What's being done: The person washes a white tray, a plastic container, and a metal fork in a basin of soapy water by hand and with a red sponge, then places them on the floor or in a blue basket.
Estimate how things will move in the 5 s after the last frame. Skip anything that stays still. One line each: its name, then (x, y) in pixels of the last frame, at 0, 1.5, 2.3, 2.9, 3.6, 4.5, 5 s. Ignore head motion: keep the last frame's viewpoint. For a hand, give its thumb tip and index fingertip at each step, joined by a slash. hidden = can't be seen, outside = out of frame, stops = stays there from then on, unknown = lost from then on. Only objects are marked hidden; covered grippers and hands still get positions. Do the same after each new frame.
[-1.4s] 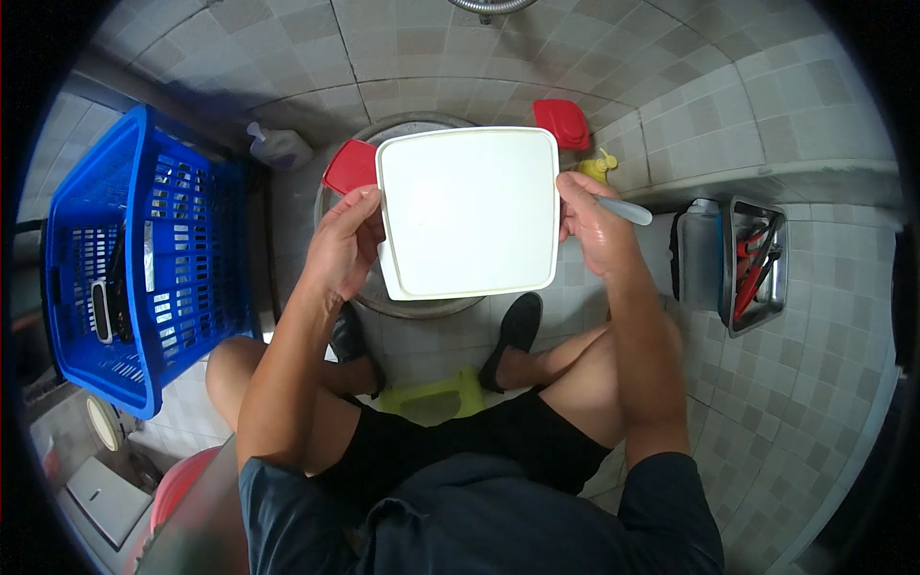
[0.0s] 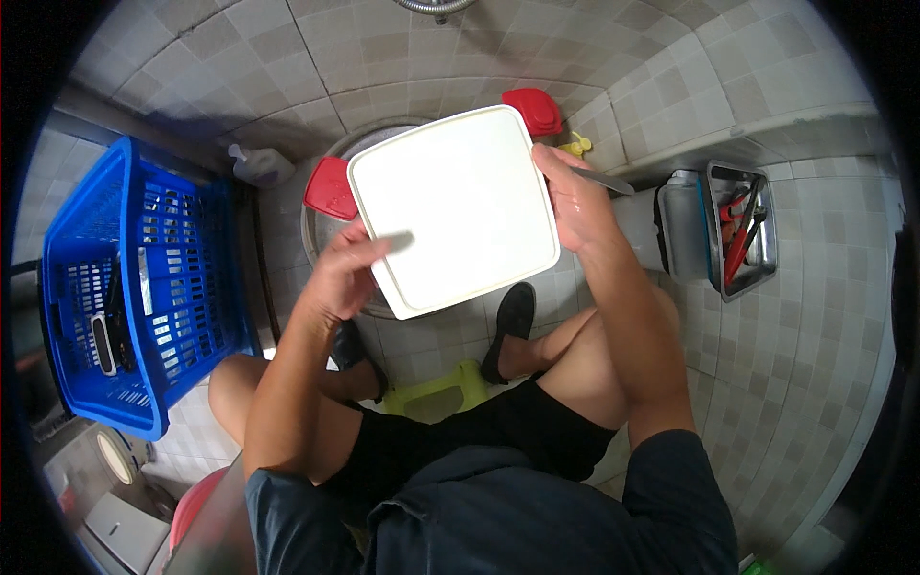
white square plastic tray: (454, 210) (383, 156) (384, 151) (381, 158) (395, 151) (382, 165) (391, 165)
metal fork: (589, 175) (533, 228) (502, 273) (512, 263) (501, 248) (510, 261) (563, 171)
left hand: (388, 238)/(404, 219) (384, 215)/(384, 196) (390, 217)/(391, 199) (388, 214)/(388, 199) (395, 221)/(396, 210) (382, 217)/(384, 201) (387, 216)/(384, 200)
right hand: (539, 148)/(514, 150) (504, 211)/(486, 210) (466, 246)/(452, 253) (474, 228)/(455, 240) (472, 220)/(457, 233) (466, 235)/(446, 246) (530, 154)/(509, 158)

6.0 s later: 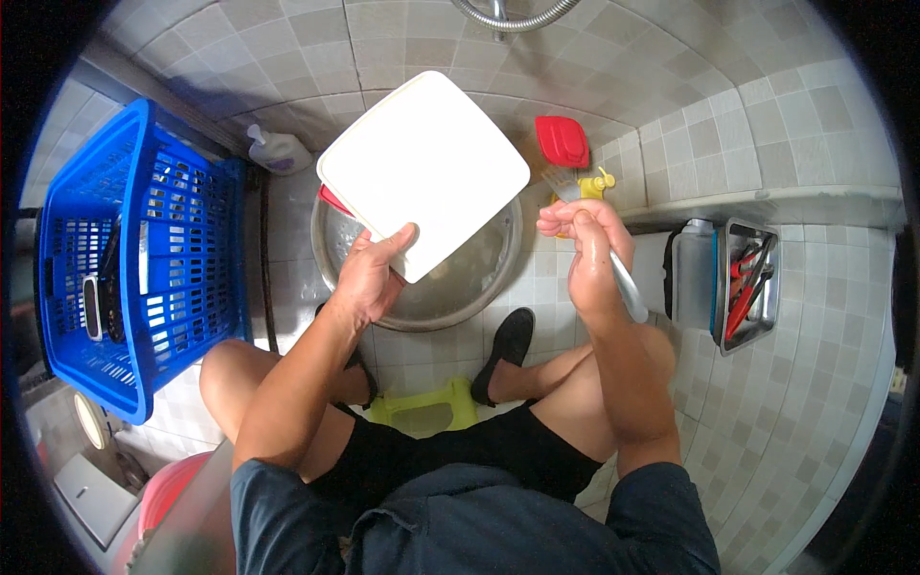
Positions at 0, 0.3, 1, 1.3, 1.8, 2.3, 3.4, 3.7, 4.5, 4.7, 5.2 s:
white square plastic tray: (423, 174) (426, 174) (414, 175) (422, 174) (428, 179) (438, 189) (458, 223) (420, 189) (436, 201) (426, 194) (421, 182)
metal fork: (601, 244) (581, 237) (529, 269) (629, 233) (569, 187) (599, 213) (539, 213) (535, 228) (551, 222) (541, 231) (605, 228)
left hand: (412, 227)/(405, 209) (417, 228)/(414, 210) (402, 228)/(400, 215) (393, 229)/(394, 207) (395, 232)/(395, 209) (407, 248)/(406, 225) (428, 286)/(438, 274) (403, 265)/(407, 251) (389, 278)/(398, 262) (380, 270)/(389, 253) (384, 249)/(380, 224)
right hand: (577, 213)/(554, 214) (559, 211)/(537, 217) (500, 244)/(479, 256) (577, 215)/(557, 215) (594, 205)/(576, 188) (577, 197)/(572, 184) (535, 205)/(536, 193) (526, 225)/(524, 219) (544, 218)/(542, 213) (536, 226)/(538, 234) (583, 211)/(573, 210)

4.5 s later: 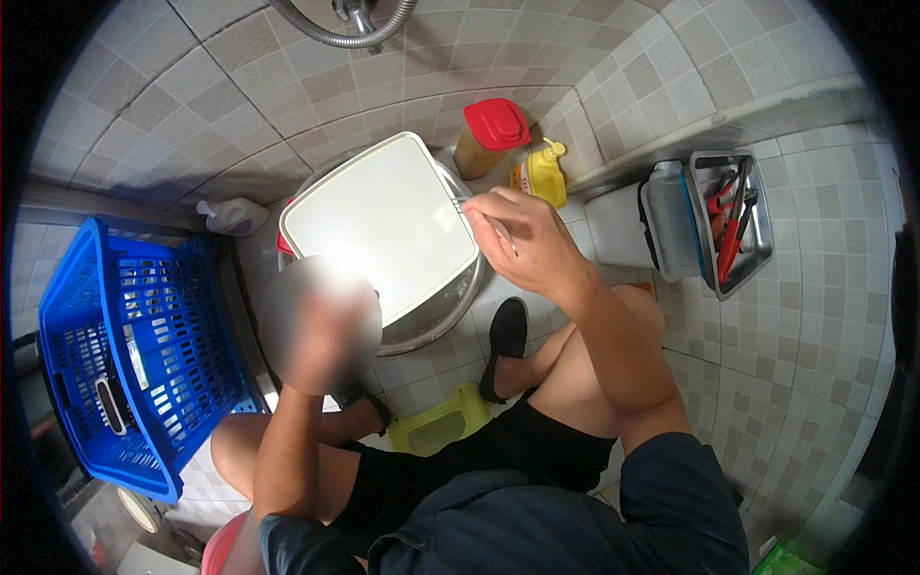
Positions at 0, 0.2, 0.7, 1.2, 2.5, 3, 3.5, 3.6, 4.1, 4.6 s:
white square plastic tray: (379, 227) (369, 223) (360, 213) (377, 215) (398, 231) (379, 220) (380, 221) (383, 223) (388, 230) (394, 237)
metal fork: (486, 220) (479, 231) (538, 212) (525, 215) (488, 220) (494, 210) (541, 202) (536, 204) (497, 224) (504, 205)
left hand: (355, 315)/(361, 296) (346, 309)/(351, 289) (343, 288)/(334, 264) (354, 290)/(348, 264) (382, 305)/(390, 300) (365, 296)/(370, 289) (356, 292)/(354, 272) (360, 296)/(358, 274) (368, 296)/(367, 274) (377, 299)/(377, 283)
right hand: (477, 218)/(473, 214) (472, 228)/(477, 235) (506, 202)/(498, 204) (500, 201)/(494, 188) (484, 207)/(477, 197) (485, 209)/(481, 211) (517, 189)/(508, 181) (517, 189)/(509, 179) (484, 205)/(481, 191) (486, 198)/(484, 193)

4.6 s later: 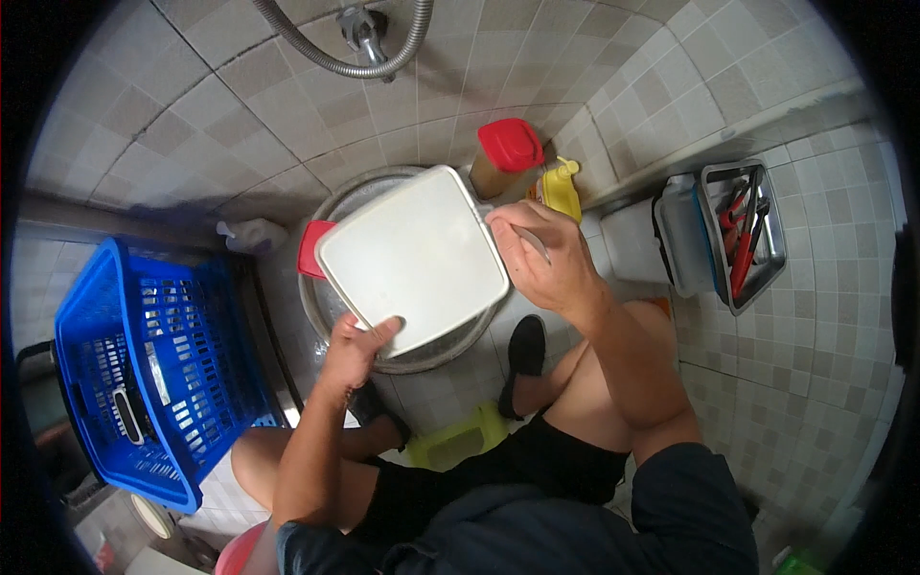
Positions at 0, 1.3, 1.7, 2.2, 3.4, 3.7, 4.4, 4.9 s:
white square plastic tray: (413, 260) (411, 316) (414, 264) (427, 291) (382, 264) (383, 263) (406, 265) (411, 275)
metal fork: (519, 231) (526, 190) (542, 209) hidden (527, 200) (521, 205) (522, 226) (519, 251)
left hand: (397, 322)/(397, 305) (388, 336)/(392, 327) (423, 330)/(407, 307) (409, 303)/(407, 302) (343, 334)/(354, 318) (343, 333)/(355, 318) (400, 332)/(389, 313) (359, 319)/(375, 316)
right hand: (502, 225)/(500, 220) (514, 193)/(515, 210) (527, 209)/(527, 221) (521, 200)/(523, 225) (515, 194)/(510, 206) (507, 201)/(502, 209) (491, 244)/(494, 249) (489, 274)/(490, 265)

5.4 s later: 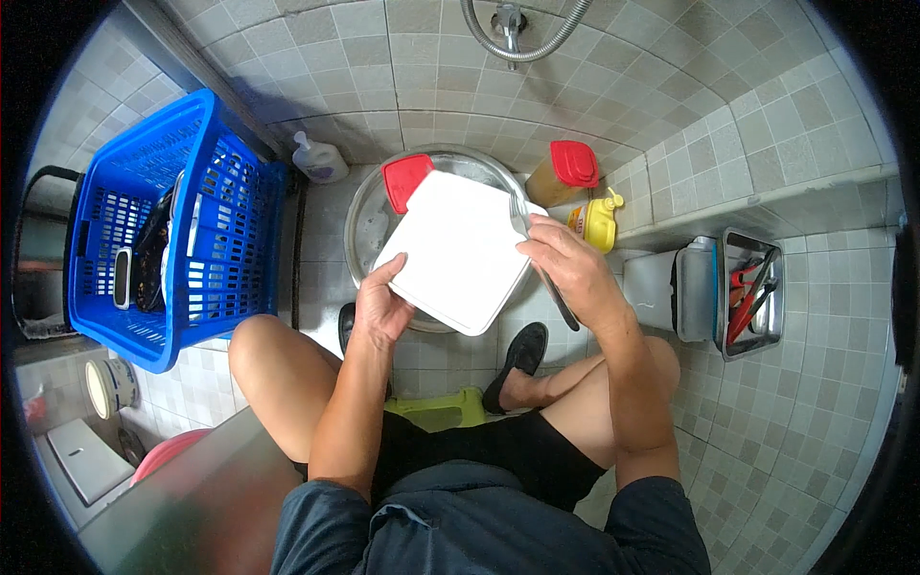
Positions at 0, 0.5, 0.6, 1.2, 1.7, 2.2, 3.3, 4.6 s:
white square plastic tray: (460, 250) (443, 225) (432, 221) (338, 215) (336, 220) (384, 216) (450, 275) (706, 173)
metal fork: (543, 270) (575, 246) (580, 253) (501, 253) hidden hidden hidden hidden
left hand: (397, 249)/(416, 243) (388, 243)/(388, 236) (379, 240)/(379, 233) (299, 251)/(309, 240) (292, 256)/(303, 248) (338, 243)/(348, 238) (399, 261)/(403, 252) (407, 252)/(405, 247)
right hand: (538, 262)/(525, 247) (557, 236)/(562, 215) (553, 229)/(557, 221) (479, 255)/(480, 266) (486, 230)/(473, 236) (477, 267)/(472, 275) (507, 241)/(511, 212) (746, 233)/(746, 234)

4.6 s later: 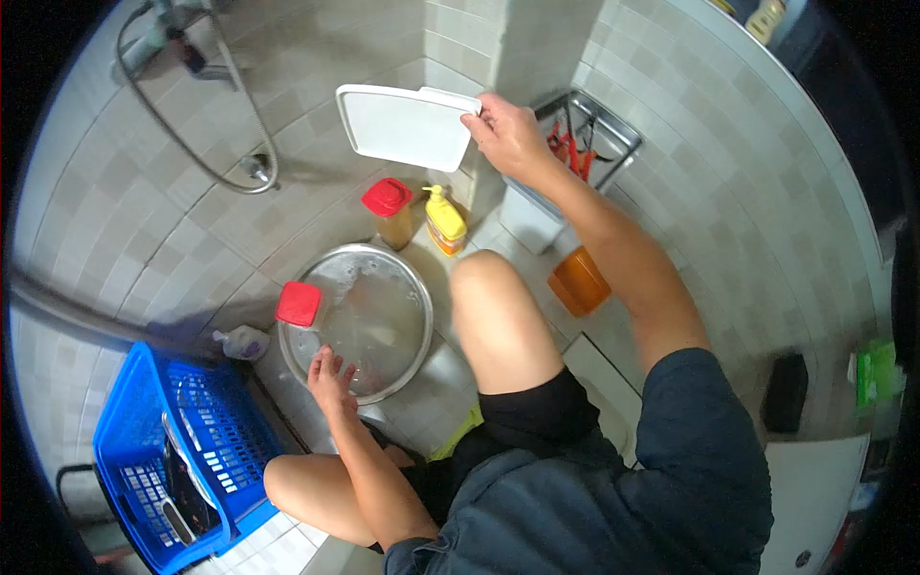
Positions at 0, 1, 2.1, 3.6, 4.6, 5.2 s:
white square plastic tray: (408, 126) (632, 412) (646, 408) (585, 281) (584, 286) hidden
left hand: (325, 349)/(326, 348) (345, 346)/(345, 346) (360, 357)/(362, 359) (371, 379)/(369, 383) (375, 383)/(375, 385) (379, 371)/(381, 375)
right hand: (471, 122)/(477, 121) (667, 398)/(668, 400) (677, 383)/(677, 386) (591, 310)/(585, 312) (588, 319)/(580, 319) (553, 212)/(546, 216)

